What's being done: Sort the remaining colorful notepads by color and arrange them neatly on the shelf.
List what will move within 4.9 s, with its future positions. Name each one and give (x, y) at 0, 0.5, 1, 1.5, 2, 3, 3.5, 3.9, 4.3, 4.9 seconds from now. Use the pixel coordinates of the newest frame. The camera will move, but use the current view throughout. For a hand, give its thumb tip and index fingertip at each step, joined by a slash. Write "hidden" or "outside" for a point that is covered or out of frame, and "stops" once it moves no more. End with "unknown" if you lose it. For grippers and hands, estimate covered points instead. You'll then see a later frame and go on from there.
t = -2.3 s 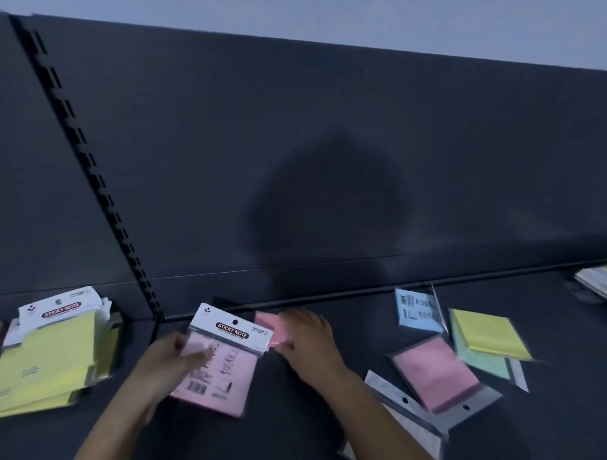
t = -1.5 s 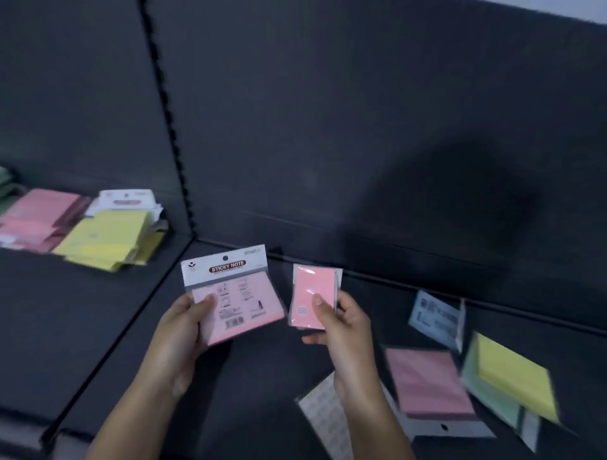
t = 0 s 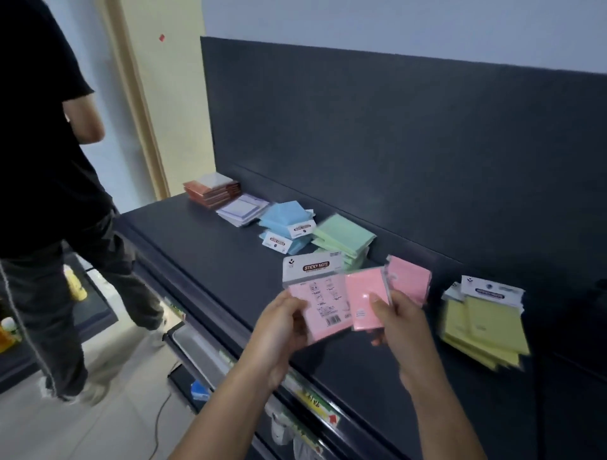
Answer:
large pink sticky note pack: (320, 299) (390, 271) (393, 265) (390, 274) stops
small pink sticky note pack: (367, 298) (413, 263) (407, 265) stops
left hand: (304, 304)/(318, 287) (384, 257)/(387, 248) (398, 271)/(400, 257) (518, 391)/(555, 370) outside outside outside outside outside outside
right hand: (371, 298)/(363, 294) (417, 262)/(424, 251) (412, 269)/(420, 265) (568, 429)/(599, 424) unknown

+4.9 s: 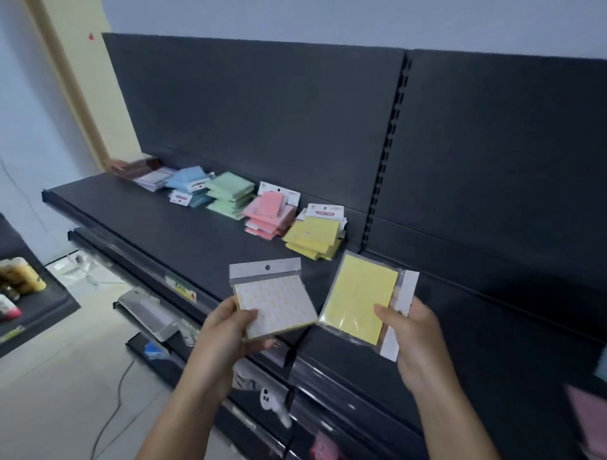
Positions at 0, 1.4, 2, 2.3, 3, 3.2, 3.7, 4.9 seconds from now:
notepad with white patterned back: (273, 301) (305, 222) (290, 229) (290, 229) hidden hidden hidden hidden
yellow notepad: (363, 300) (323, 225) (316, 223) stops
pink notepad with white header: (590, 417) (590, 417) (590, 417) (590, 417) outside outside (590, 406) (451, 313)
green notepad: outside outside outside outside outside outside outside (492, 338)
square blue sticky note pack: outside outside outside outside outside outside outside (606, 357)
left hand: (253, 309)/(263, 295) (304, 236)/(324, 226) (333, 243)/(349, 241) (406, 308)/(429, 307) outside/(602, 375) outside/(590, 376) (571, 379)/(579, 374) (447, 314)/(453, 312)
right hand: (373, 307)/(371, 292) (343, 231)/(331, 234) (394, 260)/(392, 250) (490, 346)/(489, 333) outside outside outside outside

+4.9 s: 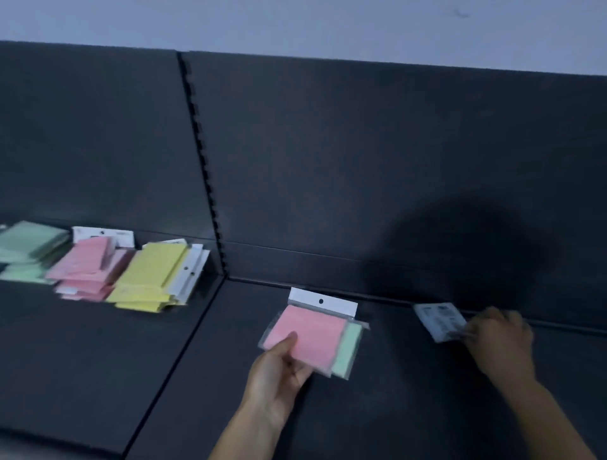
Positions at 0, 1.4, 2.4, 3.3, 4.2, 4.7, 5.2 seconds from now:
pink notepad with white header: (307, 335) outside (123, 252) (143, 257) stops
green notepad: (347, 348) (16, 348) outside (34, 251) (30, 242) (35, 240) (35, 240)
square blue sticky note pack: (441, 322) outside outside outside outside outside outside
left hand: (303, 339)/(307, 334) outside outside outside outside outside outside
right hand: (469, 337)/(467, 332) outside (105, 241)/(116, 231) (5, 236)/(38, 225) (2, 230)/(12, 223) outside outside

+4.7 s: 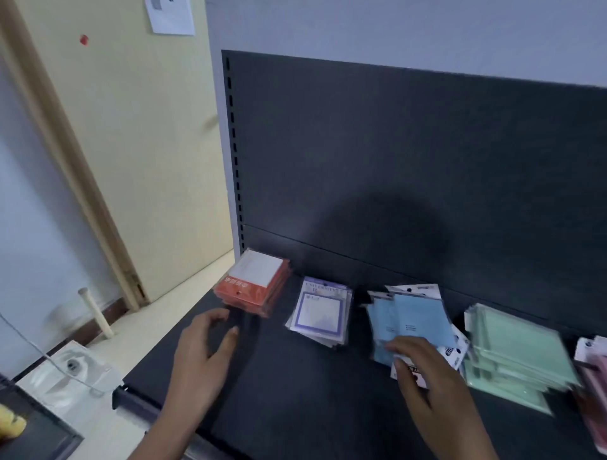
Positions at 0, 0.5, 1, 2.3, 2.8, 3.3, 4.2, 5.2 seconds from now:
stack of red notepads: (253, 281) (253, 281) (253, 277) (231, 252) (244, 263) (255, 278) (237, 285) (264, 259)
left hand: (234, 330)/(233, 314) (224, 313)/(220, 277) (227, 299)/(235, 275) (230, 275)/(224, 232) (230, 229)/(222, 221) (245, 268)/(244, 264) (228, 289)/(235, 259) (253, 279)/(249, 249)
right hand: (395, 360)/(379, 350) (267, 326)/(270, 292) (247, 304)/(250, 275) (203, 252)/(209, 248) (246, 258)/(269, 241) (258, 279)/(262, 274) (231, 298)/(257, 261) (250, 282)/(272, 262)

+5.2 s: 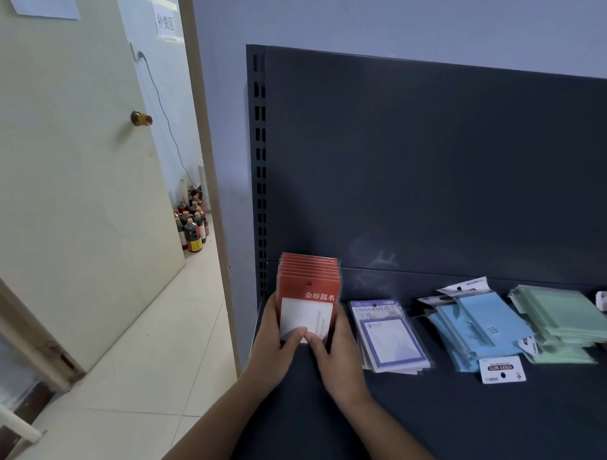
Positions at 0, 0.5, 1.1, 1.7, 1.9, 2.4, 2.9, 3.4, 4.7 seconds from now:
stack of purple notepads: (389, 337) (389, 337) (389, 337) (386, 341) (392, 348) (402, 354) (393, 331) (379, 293) (379, 294)
left hand: (303, 324)/(288, 290) (296, 313)/(276, 279) (297, 319)/(286, 290) (381, 354)/(360, 341) (388, 383)/(385, 360) (387, 376)/(382, 335) (377, 350)/(370, 311) (372, 326)/(351, 292) (377, 347)/(342, 310)
right hand: (305, 330)/(321, 298) (306, 311)/(333, 282) (328, 311)/(352, 280) (407, 361)/(412, 340) (419, 364)/(424, 348) (415, 366)/(417, 341) (400, 353)/(406, 327) (385, 317)/(393, 293) (387, 321)/(420, 294)

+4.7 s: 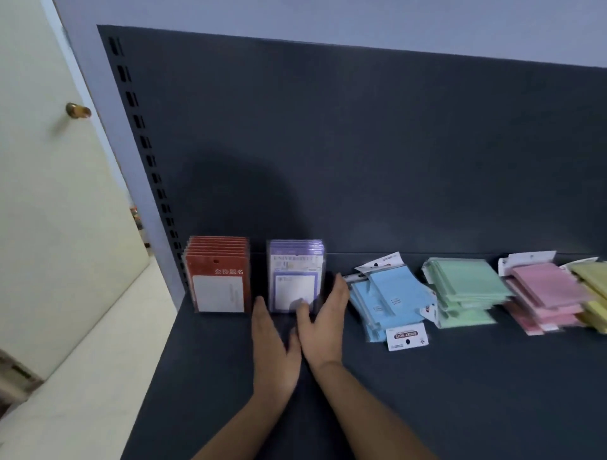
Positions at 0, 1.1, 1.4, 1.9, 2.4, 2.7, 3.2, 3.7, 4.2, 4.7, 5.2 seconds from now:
square blue sticky note pack: (400, 289) (399, 290) (382, 343) (314, 396) (296, 395) stops
narrow blue sticky note pack: hidden hidden (405, 295) (405, 295) (417, 298) (420, 296) (447, 392) (425, 408) (440, 423) stops
wide blue sticky note pack: hidden hidden hidden (371, 296) (371, 296) (371, 296) (371, 296) (371, 296) (375, 292) (426, 339) (477, 405)
left hand: (292, 327)/(259, 295) (397, 306)/(382, 274) (362, 357)/(364, 314) (313, 395)/(296, 358) (401, 305)/(398, 270) (420, 310)/(410, 263) (417, 381)/(407, 347) (422, 443)/(394, 404) (390, 317)/(375, 305) (430, 337)/(430, 328) (496, 401)/(473, 360)
right hand: (303, 301)/(336, 273) (424, 313)/(419, 288) (397, 330)/(390, 321) (320, 383)/(330, 332) (414, 331)/(412, 322) (429, 323)/(432, 317) (435, 370)/(435, 358) (413, 385)/(410, 347) (420, 306)/(417, 283) (470, 327)/(476, 312) (520, 390)/(506, 360)

